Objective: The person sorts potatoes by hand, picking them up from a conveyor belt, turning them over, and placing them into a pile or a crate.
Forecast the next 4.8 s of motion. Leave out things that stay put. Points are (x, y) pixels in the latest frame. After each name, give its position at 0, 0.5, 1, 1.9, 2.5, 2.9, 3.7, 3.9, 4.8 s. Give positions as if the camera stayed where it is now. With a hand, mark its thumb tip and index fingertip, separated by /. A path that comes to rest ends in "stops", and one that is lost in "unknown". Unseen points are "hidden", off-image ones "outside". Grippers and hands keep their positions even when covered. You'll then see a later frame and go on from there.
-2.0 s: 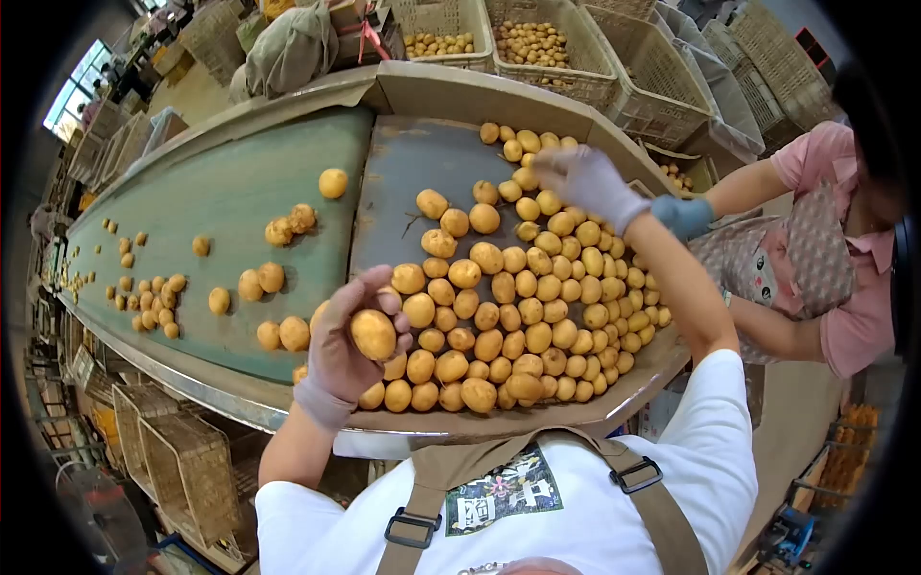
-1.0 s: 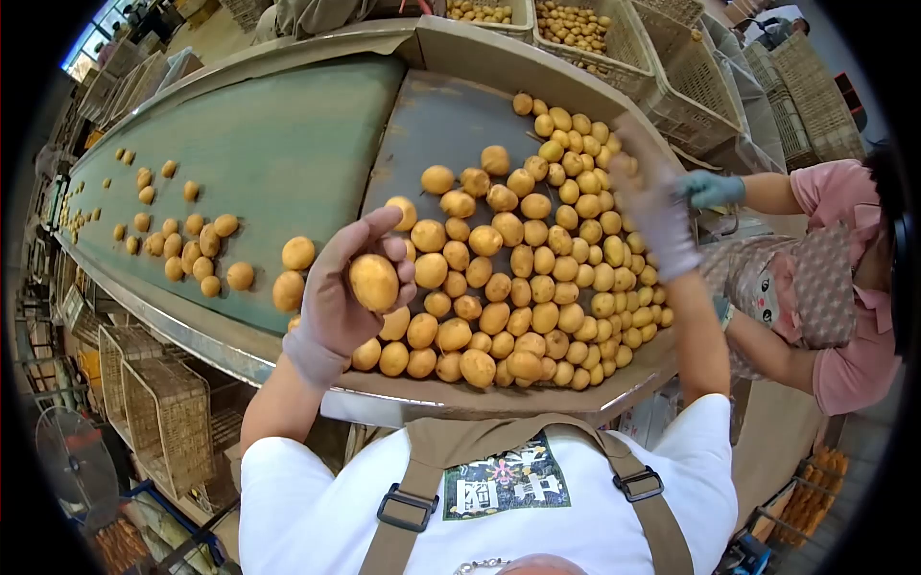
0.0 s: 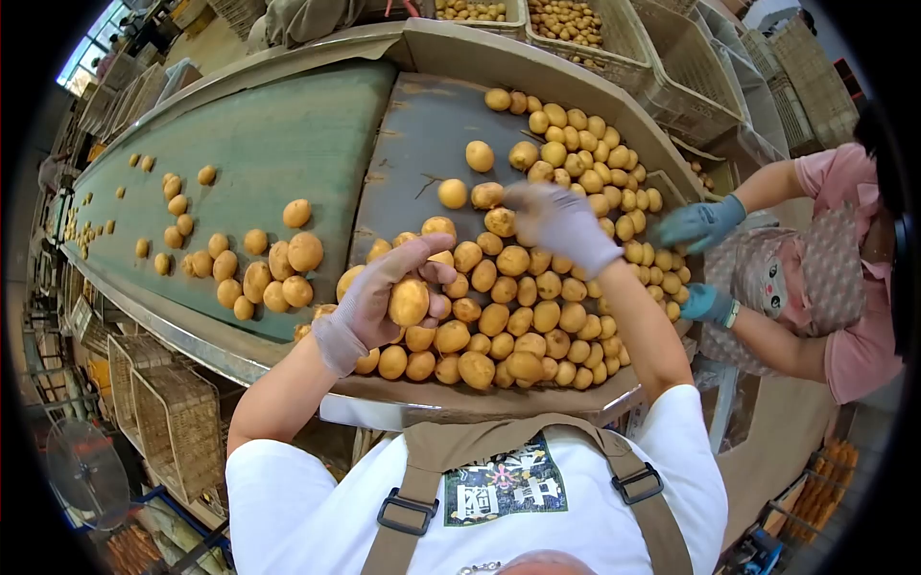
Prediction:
oval yellow potato: (409, 302) (580, 225) (616, 231) hidden hidden hidden hidden hidden hidden
blemished potato: (499, 221) (584, 261) (613, 264) hidden hidden hidden hidden hidden hidden
round yellow potato: hidden hidden hidden hidden (371, 294) (387, 258) hidden hidden hidden
handful of blemished potatoes: hidden hidden hidden hidden (380, 230) (361, 207) (297, 255) (314, 272) (337, 265)
left hand: (416, 247)/(448, 240) (476, 239)/(489, 195) (558, 218)/(564, 195) (373, 246)/(363, 185) (349, 207)/(411, 203) (342, 197)/(383, 197) (285, 208)/(301, 177) (309, 219)/(326, 183) (315, 198)/(384, 198)
right hand: (521, 211)/(509, 194) (585, 233)/(572, 214) (637, 234)/(603, 226) outside (519, 286)/(530, 246) (577, 204)/(569, 172) (419, 94)/(417, 27) (492, 354)/(479, 306) (457, 323)/(454, 284)

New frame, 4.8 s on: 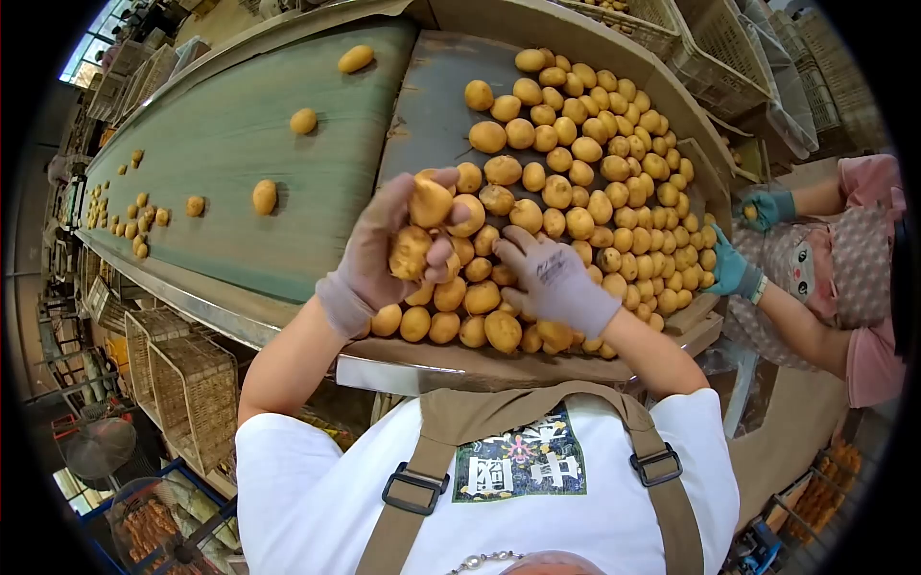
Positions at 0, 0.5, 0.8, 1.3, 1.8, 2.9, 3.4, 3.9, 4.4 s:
handful of blemished potatoes: (419, 230) (354, 291) (428, 312) (456, 341) (426, 317) (422, 323) (354, 311) (341, 294) (251, 449)
left hand: (402, 174)/(457, 175) (321, 245)/(375, 225) (375, 285)/(435, 272) (407, 282)/(469, 290) (375, 275)/(433, 258) (354, 284)/(412, 256) (295, 283)/(334, 239) (272, 280)/(325, 225) (211, 447)/(207, 422)
right hand: (506, 280)/(503, 247) (510, 289)/(515, 258) (495, 319)/(475, 272) (512, 273)/(503, 249) (491, 274)/(476, 255) (504, 196)/(504, 175) (504, 101)/(512, 89) (522, 230)/(509, 188) (716, 43)/outside

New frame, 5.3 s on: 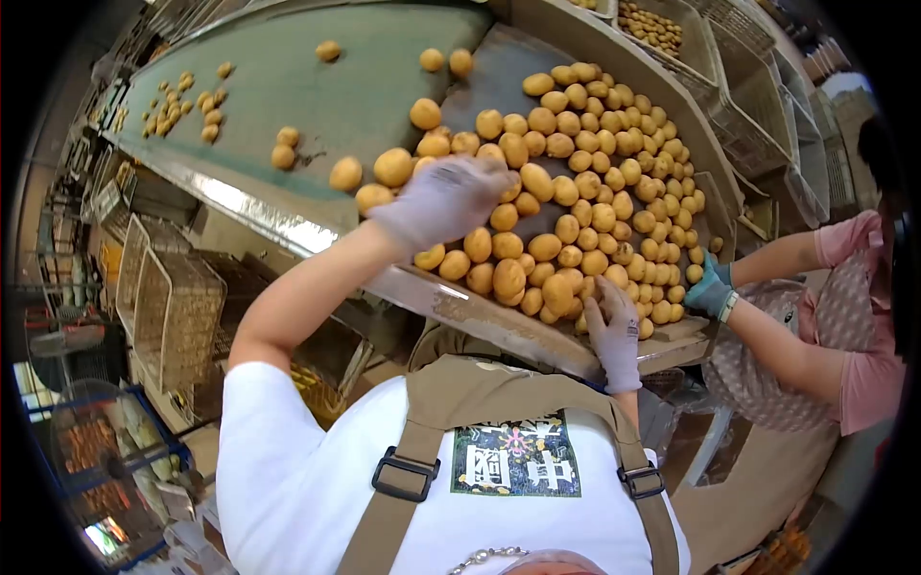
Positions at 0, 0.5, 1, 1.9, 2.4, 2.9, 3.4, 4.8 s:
yellow potato: (489, 172) (582, 73) hidden hidden hidden hidden hidden hidden
large yellow potato: hidden hidden hidden (432, 67) (404, 116) hidden hidden hidden
handful of rough potatoes: hidden hidden hidden (411, 92) (320, 211) (312, 210) (388, 199) (404, 192)
left hand: (486, 191)/(501, 170) (577, 118)/(610, 83) (495, 2)/outside (428, 45)/(458, 53) (332, 216)/(310, 185) (324, 213)/(304, 184) (382, 178)/(426, 165) (353, 161)/(409, 134)
right hand: (595, 301)/(602, 280) (620, 264)/(626, 249) (619, 273)/(625, 256) (420, 215)/(399, 183) (393, 124)/(390, 75) (545, 52)/(544, 36) (505, 146)/(503, 118) (477, 126)/(484, 118)

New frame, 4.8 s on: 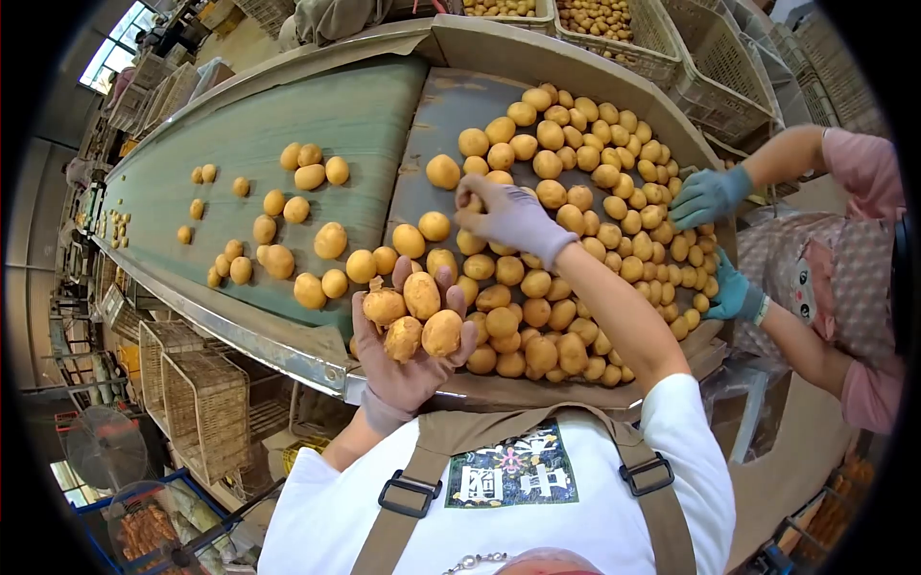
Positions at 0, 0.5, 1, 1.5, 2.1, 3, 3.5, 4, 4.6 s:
handful of rough potatoes: (413, 316) (396, 315) (393, 315) (402, 311) (389, 315) (401, 319) (387, 312) (389, 317) (333, 512)
yellow potato: (471, 204) (505, 200) (575, 126) hidden hidden hidden hidden hidden hidden
left hand: (358, 295)/(402, 262) (341, 294)/(384, 259) (334, 287)/(380, 249) (341, 283)/(394, 243) (332, 287)/(385, 246) (346, 292)/(398, 251) (331, 287)/(378, 245) (324, 299)/(377, 252) (290, 512)/(292, 473)
right hand: (461, 217)/(465, 203) (518, 183)/(512, 177) (590, 141)/(595, 124) (571, 330)/(565, 300) (608, 212)/(615, 162) (598, 325)/(599, 294) (603, 326)/(597, 303) (554, 344)/(547, 309) (346, 518)/(326, 514)

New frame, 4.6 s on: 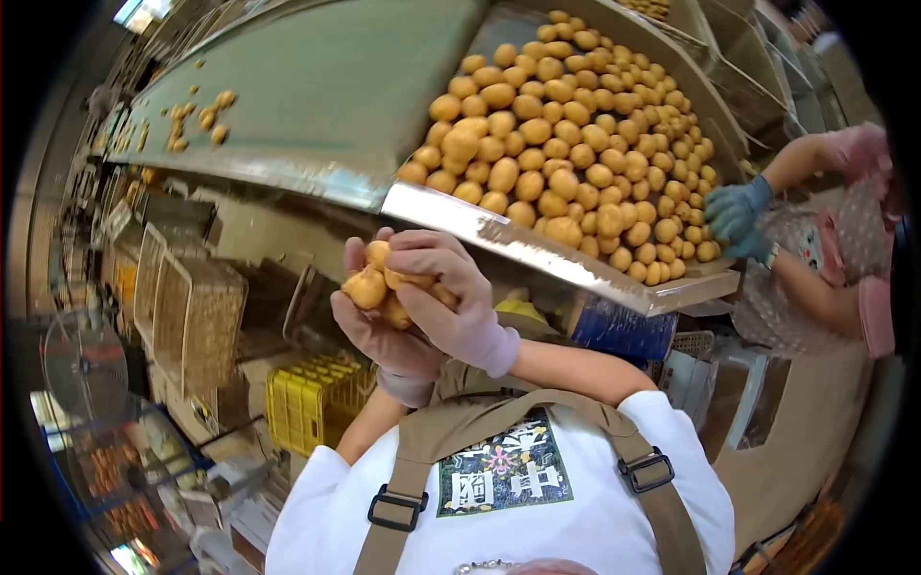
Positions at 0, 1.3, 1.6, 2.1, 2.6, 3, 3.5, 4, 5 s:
oblong yellow potato: hidden hidden (579, 172) (546, 165) (545, 172) hidden hidden hidden hidden
yellow potatoes: hidden hidden hidden hidden hidden hidden (589, 96) (489, 86) (441, 73)
left hand: (331, 299)/(355, 245) (424, 142)/(412, 109) (432, 142)/(427, 114) (547, 143)/(552, 149) (529, 134)/(543, 122) (539, 140)/(546, 129) (531, 81)/(550, 96) (488, 77)/(507, 58) (447, 30)/(472, 41)
right hand: (408, 288)/(396, 264) (565, 217)/(556, 183) (583, 191)/(567, 164) (545, 186)/(539, 156) (605, 209)/(608, 193) (640, 131)/(639, 125) (602, 86)/(602, 74) (597, 23)/(603, 16) (514, 4)/outside

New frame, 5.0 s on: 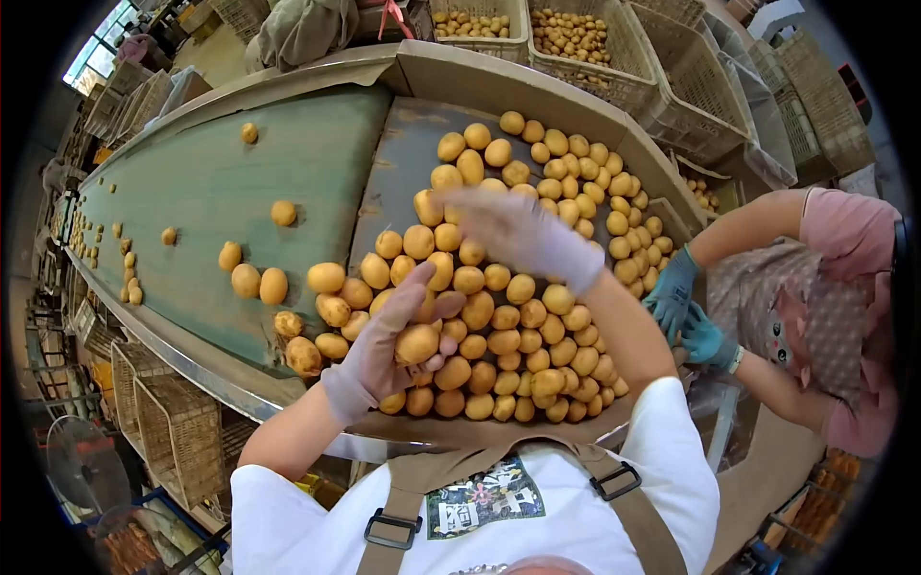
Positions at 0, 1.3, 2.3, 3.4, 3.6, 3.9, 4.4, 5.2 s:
yellow potatoes: (417, 342) (231, 460) hidden hidden hidden hidden hidden hidden
cardboard box of potatoes: hidden hidden (635, 422) (636, 419) (608, 465) (582, 528) (579, 559) hidden
left hand: (413, 284)/(439, 266) (196, 457)/(232, 407) (617, 453)/(632, 425) (595, 485)/(589, 484) (575, 529)/(572, 525) outside/(574, 571) (366, 557)/(361, 541) (333, 395)/(344, 348)
right hand: (482, 191)/(471, 167) (626, 466)/(641, 446) (645, 404)/(653, 382) (622, 479)/(620, 475) (591, 535)/(590, 530) (565, 565)/(566, 560) (578, 572)/(582, 564) (462, 473)/(450, 466)

